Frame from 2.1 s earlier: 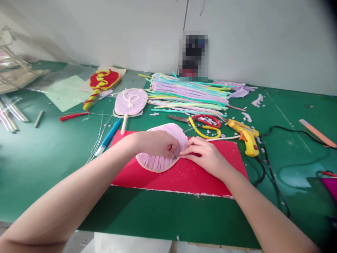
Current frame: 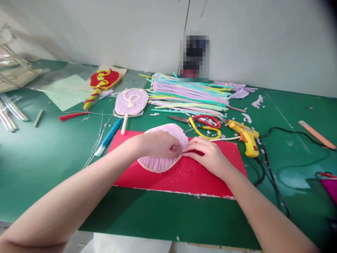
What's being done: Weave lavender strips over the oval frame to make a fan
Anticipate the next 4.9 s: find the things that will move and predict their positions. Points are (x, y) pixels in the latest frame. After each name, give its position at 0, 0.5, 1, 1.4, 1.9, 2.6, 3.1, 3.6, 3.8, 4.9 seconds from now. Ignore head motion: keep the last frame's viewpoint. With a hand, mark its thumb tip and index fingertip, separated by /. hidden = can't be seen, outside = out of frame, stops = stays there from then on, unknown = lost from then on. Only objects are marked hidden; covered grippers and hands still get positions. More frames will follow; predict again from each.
lavender woven oval fan with cream trim: (163, 148) (163, 148) (164, 148) (164, 148) (164, 148) (164, 148) (162, 148) (161, 149) (163, 146) (164, 136)
left hand: (176, 152)/(173, 157) (177, 151)/(176, 157) (182, 149)/(176, 154) (182, 150)/(174, 155) (181, 149)/(175, 155) (181, 149)/(176, 155) (173, 141)/(170, 149) (160, 134)/(155, 130) (163, 132)/(160, 126) (169, 116)/(170, 115)
right hand: (187, 151)/(183, 154) (187, 151)/(183, 153) (188, 152)/(185, 151) (187, 152)/(184, 151) (187, 151)/(184, 151) (187, 152)/(184, 152) (188, 150)/(185, 152) (198, 138)/(195, 138) (198, 138)/(195, 138) (215, 129)/(211, 131)

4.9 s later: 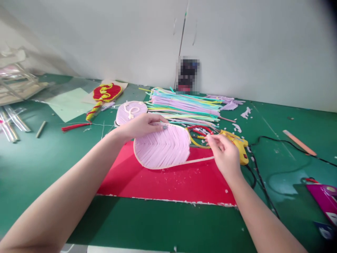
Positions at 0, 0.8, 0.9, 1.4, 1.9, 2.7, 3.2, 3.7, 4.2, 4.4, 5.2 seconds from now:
lavender woven oval fan with cream trim: (162, 146) (198, 119) (196, 120) (182, 129) (167, 119) (164, 111) (161, 109) (166, 115) (163, 116) stops
yellow hot glue gun: (238, 144) (238, 144) (238, 144) (238, 144) (238, 144) (233, 139) (240, 134) (265, 120) (227, 132) stops
left hand: (166, 128)/(167, 126) (164, 105)/(176, 114) (184, 127)/(192, 131) (187, 136)/(190, 133) (175, 124)/(180, 126) (174, 118)/(183, 123) (173, 117)/(180, 123) (174, 122)/(182, 128) (173, 121)/(181, 128) stops
right hand: (208, 139)/(205, 141) (214, 134)/(211, 133) (213, 134)/(210, 132) (205, 138)/(199, 138) (210, 138)/(206, 138) (230, 143)/(238, 145) (233, 137)/(240, 141) (241, 134)/(264, 129) (210, 145)/(231, 135) (212, 144)/(226, 135) (213, 144)/(227, 134)

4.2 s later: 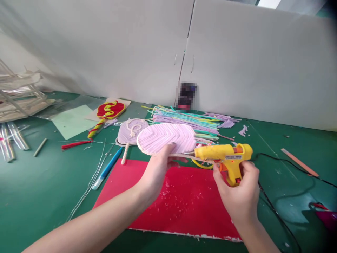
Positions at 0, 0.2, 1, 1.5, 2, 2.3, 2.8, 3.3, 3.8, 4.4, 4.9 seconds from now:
yellow hot glue gun: (229, 156) (229, 157) (227, 157) (228, 156) (228, 157) (228, 157) (229, 157) (231, 156) (233, 156) (235, 154) (236, 154)
right hand: (213, 168)/(233, 159) (215, 167)/(228, 159) (215, 167)/(229, 158) (216, 167)/(225, 159) (217, 167)/(226, 159) (217, 167)/(226, 159) (219, 166)/(227, 159) (221, 166)/(229, 159) (223, 166)/(231, 160) (224, 165)/(233, 158) (225, 165)/(233, 158)

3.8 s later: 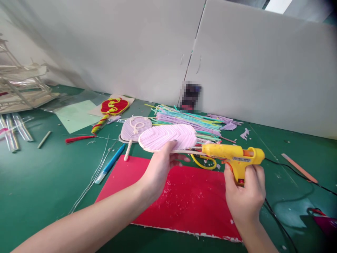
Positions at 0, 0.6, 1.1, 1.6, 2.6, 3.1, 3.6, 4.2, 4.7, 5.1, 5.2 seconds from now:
lavender woven oval fan with cream trim: (167, 138) (167, 138) (167, 138) (167, 138) (159, 162) (159, 176) (158, 177) (157, 173) stops
left hand: (178, 142)/(185, 146) (176, 142)/(184, 145) (177, 142)/(184, 146) (177, 142)/(184, 146) (169, 170)/(171, 170) (167, 185)/(173, 191) (166, 202)/(167, 207) (161, 189)/(173, 192) (162, 192)/(171, 194) (161, 191)/(168, 194) (160, 191)/(168, 194)
right hand: (226, 167)/(234, 162) (227, 166)/(237, 160) (228, 166)/(236, 160) (227, 167)/(236, 160) (225, 163)/(232, 164) (212, 194)/(211, 192) (188, 211)/(186, 208) (185, 206)/(182, 208) (185, 209)/(182, 212) (184, 202)/(184, 206) (184, 200)/(184, 205)

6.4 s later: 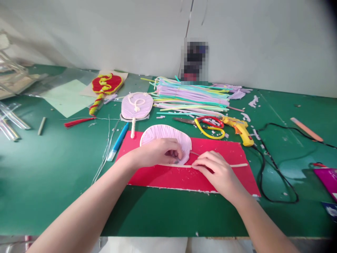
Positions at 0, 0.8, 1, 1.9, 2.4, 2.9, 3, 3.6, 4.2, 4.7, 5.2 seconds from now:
left hand: (171, 160)/(180, 162) (180, 161)/(180, 161) (179, 161)/(181, 159) (183, 162)/(182, 159) (179, 158)/(183, 159) (179, 162)/(184, 160) (178, 169)/(184, 162) (177, 160)/(183, 161) (178, 152)/(181, 156) (186, 153)/(169, 162) (188, 151)/(186, 160)
right hand: (196, 165)/(194, 167) (196, 164)/(194, 166) (196, 164)/(194, 167) (197, 163)/(186, 158) stops

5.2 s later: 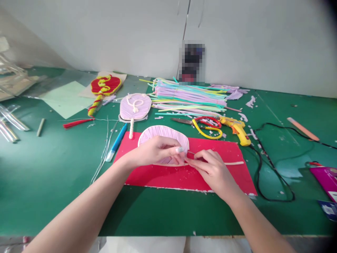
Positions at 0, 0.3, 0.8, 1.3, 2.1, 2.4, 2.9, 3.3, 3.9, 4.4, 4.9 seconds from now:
left hand: (184, 151)/(183, 160) (183, 152)/(192, 143) (180, 143)/(177, 148) (175, 144)/(170, 144) (154, 134)/(151, 142) (140, 135)/(141, 139) (176, 162)/(180, 158) (176, 159)/(179, 158) (177, 155)/(177, 158) (177, 157)/(171, 151) (175, 160)/(170, 147)

